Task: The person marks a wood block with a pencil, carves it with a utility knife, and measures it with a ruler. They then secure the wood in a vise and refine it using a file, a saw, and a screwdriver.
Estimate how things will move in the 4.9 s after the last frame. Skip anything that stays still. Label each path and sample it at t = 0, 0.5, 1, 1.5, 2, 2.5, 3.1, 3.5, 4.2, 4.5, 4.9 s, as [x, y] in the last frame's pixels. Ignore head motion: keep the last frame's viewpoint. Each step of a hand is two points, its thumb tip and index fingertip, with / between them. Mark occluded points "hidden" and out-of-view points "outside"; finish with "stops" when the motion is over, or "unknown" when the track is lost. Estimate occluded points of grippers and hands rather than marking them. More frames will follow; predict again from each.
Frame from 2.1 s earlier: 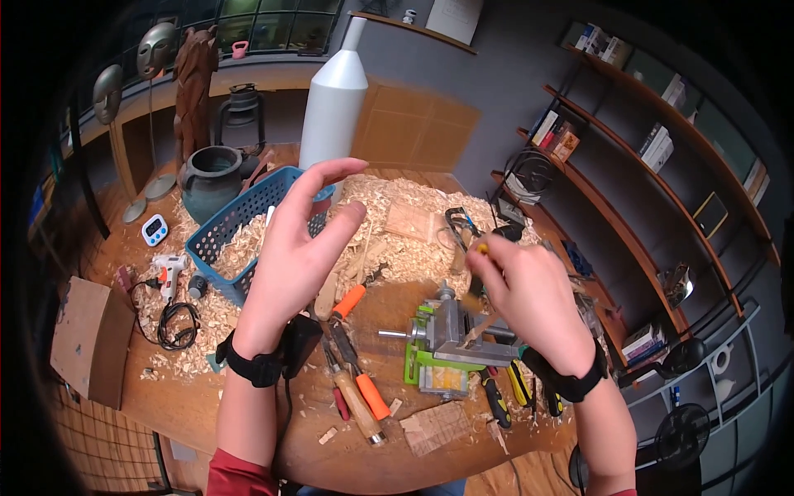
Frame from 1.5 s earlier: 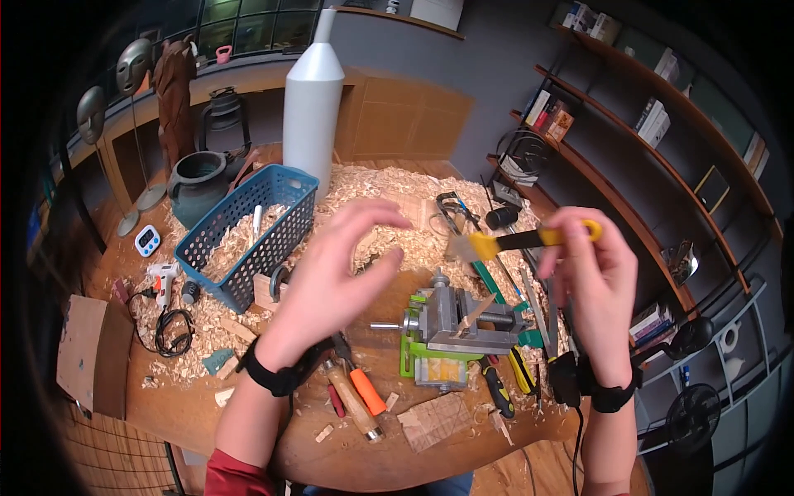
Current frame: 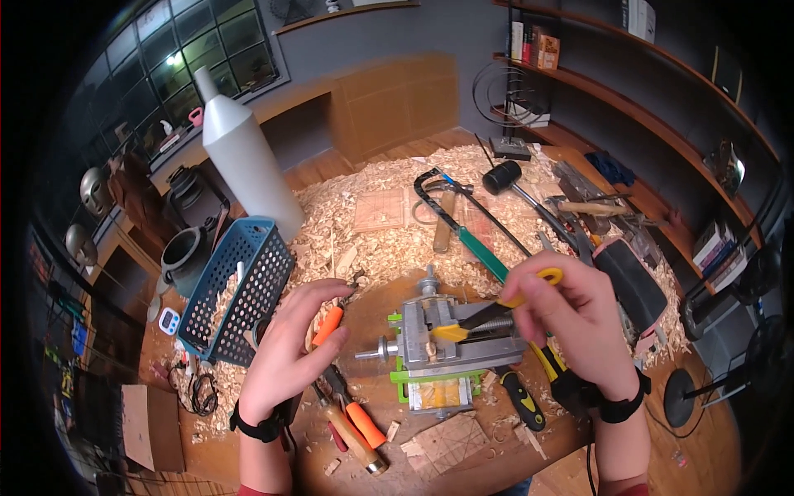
small saw with yellow and black handle: [484, 316] [491, 321] [359, 368] [350, 327] [577, 270] [591, 348] stops
needle file with red and black handle: [330, 425] [330, 425] [330, 425] [330, 425] [330, 425] [330, 425] [330, 425] [330, 425] [333, 421] [302, 450] [394, 465]
needle file with red and black handle: hidden hidden hidden hidden hidden [259, 447] [269, 423] [270, 433] [290, 424] stops
left hand: [340, 333]/[345, 292] [326, 339]/[330, 293] [273, 309]/[275, 276] [213, 305]/[212, 273] [260, 325]/[259, 291] [283, 409]/[285, 387] [280, 429]/[264, 423] [273, 439]/[265, 441] [327, 450]/[334, 438] [302, 482]/[303, 476] [376, 463]/[372, 419]
right hand: [523, 284]/[504, 295] [526, 277]/[516, 295] [370, 334]/[379, 346] [328, 303]/[346, 307] [672, 259]/[642, 243] [617, 326]/[619, 308] [463, 472]/[451, 452] [424, 494]/[415, 477] [369, 460]/[370, 439] [355, 474]/[361, 454] [459, 465]/[443, 466]

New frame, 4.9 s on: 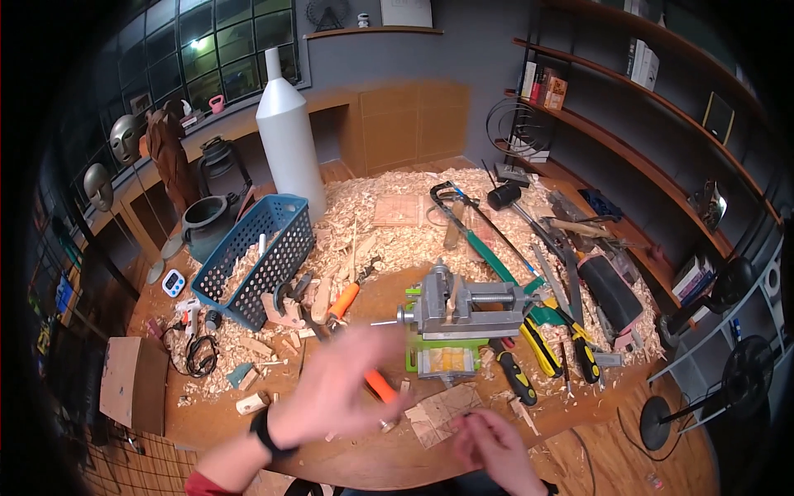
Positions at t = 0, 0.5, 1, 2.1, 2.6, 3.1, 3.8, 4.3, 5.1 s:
needle file with red and black handle: [410, 413] [521, 414] [502, 381] [442, 364] [433, 346] [410, 389] [441, 365] [488, 335] [490, 391]
gray and green metal vise: [454, 319] [457, 312] [439, 309] [441, 305] [441, 304] [441, 305] [440, 307] [438, 309] [435, 311]
left hand: [402, 397]/[409, 346] [446, 328]/[442, 244] [444, 344]/[408, 268] [421, 326]/[427, 265] stops
right hand: [466, 422]/[449, 426] [529, 418]/[512, 429] [508, 392]/[509, 377] [439, 363]/[426, 358] [438, 340]/[421, 347] [409, 389]/[394, 392] [450, 375]/[440, 374] [487, 333]/[478, 348] [492, 396]/[492, 397]

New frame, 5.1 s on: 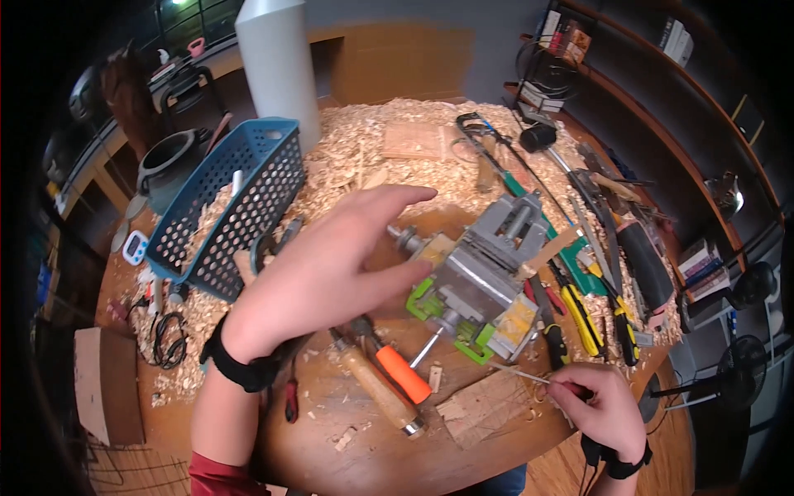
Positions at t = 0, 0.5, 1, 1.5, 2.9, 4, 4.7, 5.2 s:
needle file with red and black handle: [553, 383] [517, 392] [526, 369] stops
needle file with red and black handle: [293, 379] [296, 384] [357, 449] [545, 384] [550, 382] [566, 341] [568, 337] [561, 336]
gray and green metal vise: [481, 278] [481, 278] [481, 278] [481, 278] [498, 276] stops
small carved wooden sword: [547, 253] [547, 253] [547, 253] [547, 253] [562, 250] stops
left hand: [417, 268]/[424, 195] [303, 398]/[285, 391] [361, 459]/[363, 449] [480, 318]/[476, 286] [513, 307]/[540, 206] stops
right hand: [557, 390]/[555, 390] [524, 397]/[525, 389] [477, 482]/[463, 448] [532, 407]/[526, 386] [538, 401]/[524, 390] [567, 348]/[534, 353] [573, 345]/[533, 348] [561, 346]/[528, 349]

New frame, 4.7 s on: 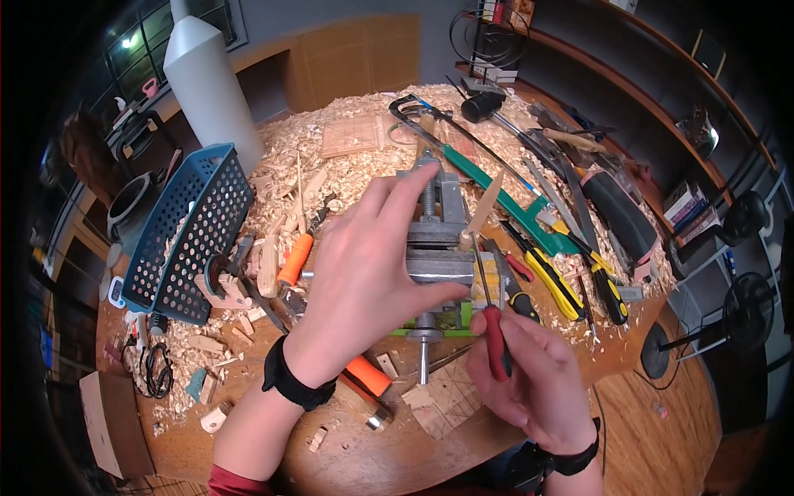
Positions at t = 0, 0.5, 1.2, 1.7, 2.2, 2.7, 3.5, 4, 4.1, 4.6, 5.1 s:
needle file with red and black handle: [465, 348] [465, 348] [465, 348] [465, 348] [465, 348] [465, 348] [465, 348] [465, 348] [465, 348] [465, 348] [488, 346]
needle file with red and black handle: [490, 308] [484, 309] [485, 304] [496, 313] [495, 309] [484, 312] [520, 389] [473, 418] [484, 413] [465, 382] [475, 375]
left hand: [444, 282]/[437, 168] [443, 282]/[438, 169] [444, 285]/[437, 171] [444, 281]/[438, 167] [444, 284]/[434, 171] [447, 285]/[433, 172] [423, 287]/[408, 174] [248, 397]/[246, 367] [241, 396]/[244, 371] [283, 404]/[286, 370] [327, 395]/[329, 344]
right hand: [512, 315]/[465, 326] [497, 319]/[462, 328] [485, 323]/[466, 318] [501, 328]/[478, 324] [511, 319]/[477, 324] [489, 320]/[462, 329] [519, 417]/[506, 399] [487, 428]/[489, 417] [492, 425]/[494, 414] [493, 391]/[494, 379] [515, 337]/[508, 332]

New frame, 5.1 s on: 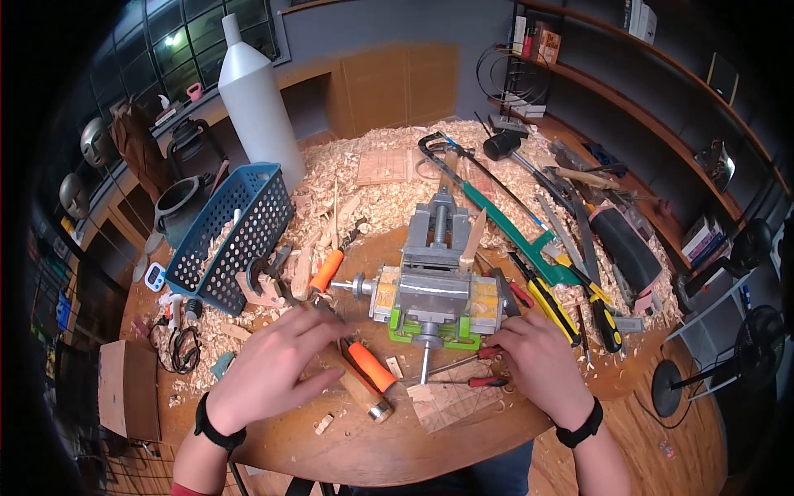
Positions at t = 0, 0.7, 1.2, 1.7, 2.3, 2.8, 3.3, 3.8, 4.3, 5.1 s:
needle file with red and black handle: [479, 355] [577, 375] [598, 392] [590, 401] [588, 407] [574, 405] [527, 384] [421, 341] [377, 301] [363, 300]
gray and green metal vise: [435, 275] [439, 273] [427, 257] [426, 253] [399, 241] [394, 254] [410, 302] [416, 307] stops
small carved wooden sword: [474, 239] [473, 234] [475, 195] [473, 181] hidden hidden [362, 229] [375, 226] stops
left hand: [339, 376]/[347, 335] [446, 300]/[446, 195] [443, 276]/[427, 188] [419, 281]/[461, 210] [437, 250]/[399, 177] [417, 250]/[363, 170] [385, 330]/[337, 248] [385, 282]/[381, 240] stops
right hand: [507, 352]/[500, 347] [589, 388]/[596, 378] [596, 399]/[602, 385] [578, 415]/[586, 399] [573, 420]/[581, 407] [561, 422]/[569, 404] [540, 394]/[540, 357] [453, 375]/[435, 358] [416, 341]/[399, 335] [403, 346]/[384, 328]

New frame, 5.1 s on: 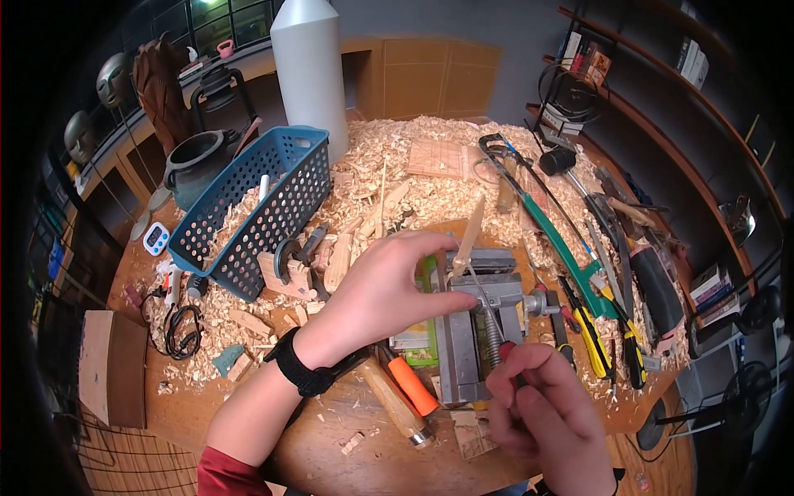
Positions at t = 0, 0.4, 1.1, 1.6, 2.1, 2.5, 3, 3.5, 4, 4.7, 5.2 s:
needle file with red and black handle: [505, 345] [498, 337] [484, 320] [486, 318] [480, 321] [479, 319] [489, 328] [485, 327] [478, 305] [489, 338] [480, 310]
right hand: [512, 390]/[497, 369] [513, 382]/[495, 352] [490, 368]/[482, 327] [494, 341]/[465, 322] [481, 332]/[466, 334] [478, 331]/[462, 325] [503, 334]/[464, 331] [497, 330]/[461, 326] [493, 314]/[457, 305] [500, 346]/[465, 336] [491, 320]/[459, 310]

